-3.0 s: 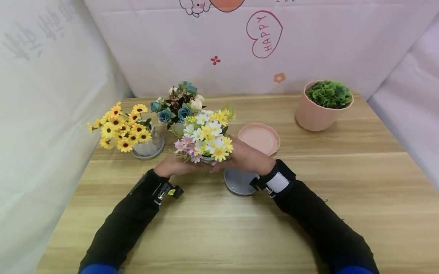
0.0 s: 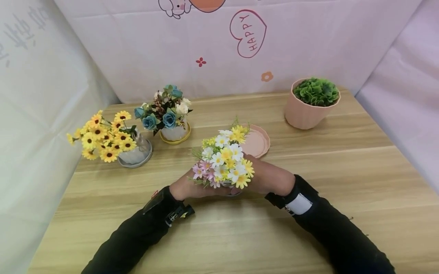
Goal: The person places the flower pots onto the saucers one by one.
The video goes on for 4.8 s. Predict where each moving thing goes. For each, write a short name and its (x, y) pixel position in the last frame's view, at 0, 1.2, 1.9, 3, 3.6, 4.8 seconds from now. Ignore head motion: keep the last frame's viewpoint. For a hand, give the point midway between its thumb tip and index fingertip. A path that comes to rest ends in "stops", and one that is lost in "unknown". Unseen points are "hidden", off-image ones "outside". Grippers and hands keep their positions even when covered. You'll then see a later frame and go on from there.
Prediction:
pot of white, yellow and pink daisies: (224, 164) (207, 132) (209, 112) (206, 100) stops
blue-gray saucer: hidden (214, 157) (212, 138) (209, 121) stops
pink saucer: (252, 142) (252, 142) (252, 142) (252, 142) (252, 142) (256, 121)
left hand: (238, 174) (213, 144) (210, 126) (209, 125) (241, 130) (245, 128)
right hand: (226, 172) (211, 144) (215, 133) (249, 101) (299, 100) (300, 102)

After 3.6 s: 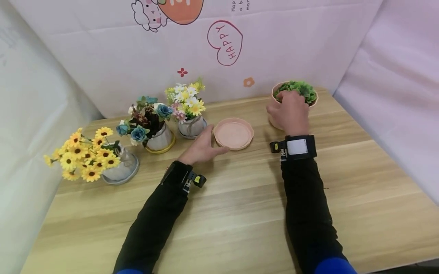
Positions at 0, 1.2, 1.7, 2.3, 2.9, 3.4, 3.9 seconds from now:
pink saucer: (233, 134) (233, 130) (234, 134) (233, 141) (228, 147) (222, 153) hidden
left hand: (226, 136) (230, 133) (230, 137) (227, 142) (223, 149) (216, 154) unknown
right hand: (279, 103) (280, 105) (279, 105) (278, 106) (279, 107) (278, 108) (276, 112)

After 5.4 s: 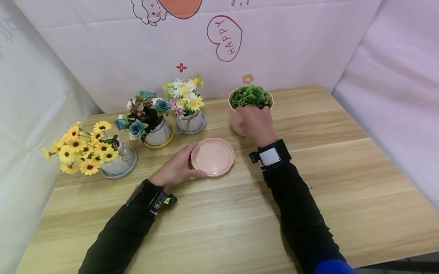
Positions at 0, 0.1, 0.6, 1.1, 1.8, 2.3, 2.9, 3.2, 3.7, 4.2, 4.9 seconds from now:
pink saucer: (213, 158) (213, 158) (213, 158) (212, 158) (210, 168) (210, 169) (212, 169) (212, 169) (214, 167) (225, 157) (235, 138)
pink pot with green plant: (250, 108) (248, 108) (242, 108) (225, 115) (209, 139) (209, 141) (209, 142) (210, 142) (215, 139) (227, 131) (238, 114)
left hand: (207, 156) (207, 157) (207, 156) (207, 156) (206, 154) (207, 154) (201, 142) (203, 143) (210, 139) (221, 129) (232, 110)
right hand: (242, 119) (240, 120) (235, 123) (226, 138) (216, 158) (217, 161) (226, 131) (222, 139) (225, 138) (238, 129) (250, 112)

